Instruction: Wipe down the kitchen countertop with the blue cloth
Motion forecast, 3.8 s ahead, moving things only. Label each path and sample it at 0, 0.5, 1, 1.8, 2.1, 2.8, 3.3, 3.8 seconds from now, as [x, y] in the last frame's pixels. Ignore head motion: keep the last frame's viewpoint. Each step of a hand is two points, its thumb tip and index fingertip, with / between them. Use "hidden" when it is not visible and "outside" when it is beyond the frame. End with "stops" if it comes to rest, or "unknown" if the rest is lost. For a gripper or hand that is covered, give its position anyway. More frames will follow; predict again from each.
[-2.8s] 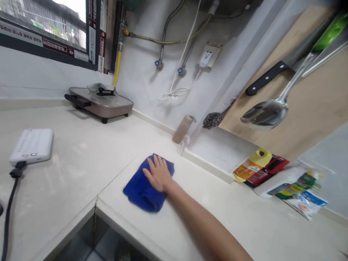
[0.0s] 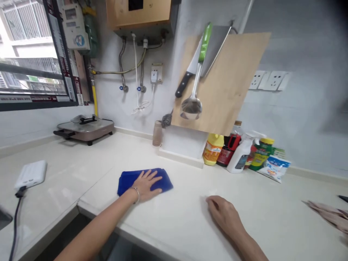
blue cloth: [145, 182] [101, 165] [79, 171] [171, 211] [183, 208] [178, 198] [125, 172] hidden
left hand: [162, 190]/[162, 178] [118, 162]/[116, 157] [104, 164]/[97, 159] [197, 234]/[190, 205] [210, 226]/[200, 201] [188, 209]/[187, 196] [137, 175]/[134, 167] unknown

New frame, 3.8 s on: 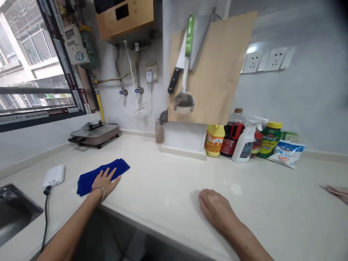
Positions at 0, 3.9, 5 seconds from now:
blue cloth: hidden [335, 195] outside
right hand: [203, 198]/[204, 206] [302, 174]/[312, 175] [317, 252]/[306, 228]

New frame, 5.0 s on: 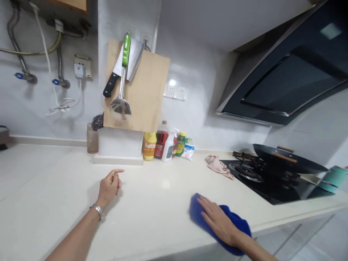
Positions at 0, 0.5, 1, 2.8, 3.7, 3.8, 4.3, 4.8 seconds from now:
blue cloth: [219, 223] [199, 188] [154, 200] [208, 200] [128, 182] [114, 183] [86, 171] [41, 211]
left hand: [118, 174]/[123, 172] [126, 179]/[131, 180] [81, 171]/[84, 168] [51, 187]/[56, 187] [58, 188]/[63, 191] [55, 187]/[61, 188] [40, 183]/[50, 174] [38, 180]/[48, 175]
right hand: [200, 213]/[196, 200] [185, 178]/[189, 174] [136, 202]/[135, 190] [198, 191]/[198, 185] [117, 177]/[125, 170] [103, 178]/[112, 171] [70, 168]/[78, 162] outside

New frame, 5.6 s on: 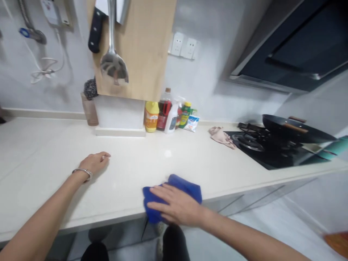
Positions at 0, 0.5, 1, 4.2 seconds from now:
blue cloth: [172, 199] [200, 197] [107, 222] [226, 160]
left hand: [107, 158]/[109, 158] [62, 169]/[67, 167] outside/[8, 178] unknown
right hand: [162, 215]/[148, 205] [186, 208]/[175, 199] [73, 238]/[56, 226] [209, 153]/[211, 148]

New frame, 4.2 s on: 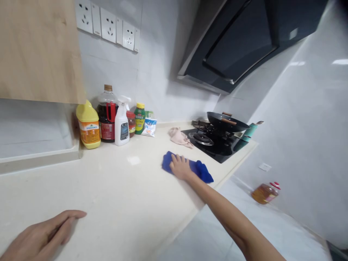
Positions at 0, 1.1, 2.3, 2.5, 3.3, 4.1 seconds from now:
blue cloth: [187, 167] [154, 155] [202, 176] [200, 167] [171, 149] [108, 256]
right hand: [171, 163]/[172, 155] [140, 154]/[141, 146] [192, 177]/[192, 166] [192, 166]/[193, 158] [160, 148]/[167, 145] outside/[104, 224]

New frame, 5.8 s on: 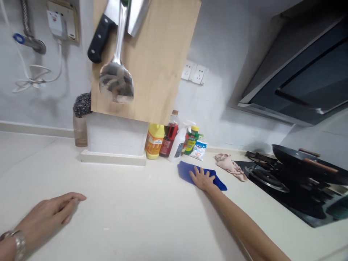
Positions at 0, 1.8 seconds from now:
blue cloth: [201, 176] [140, 244]
left hand: [78, 197]/[81, 200] [37, 189]/[54, 179]
right hand: [190, 172]/[195, 167] [131, 258]/[129, 219]

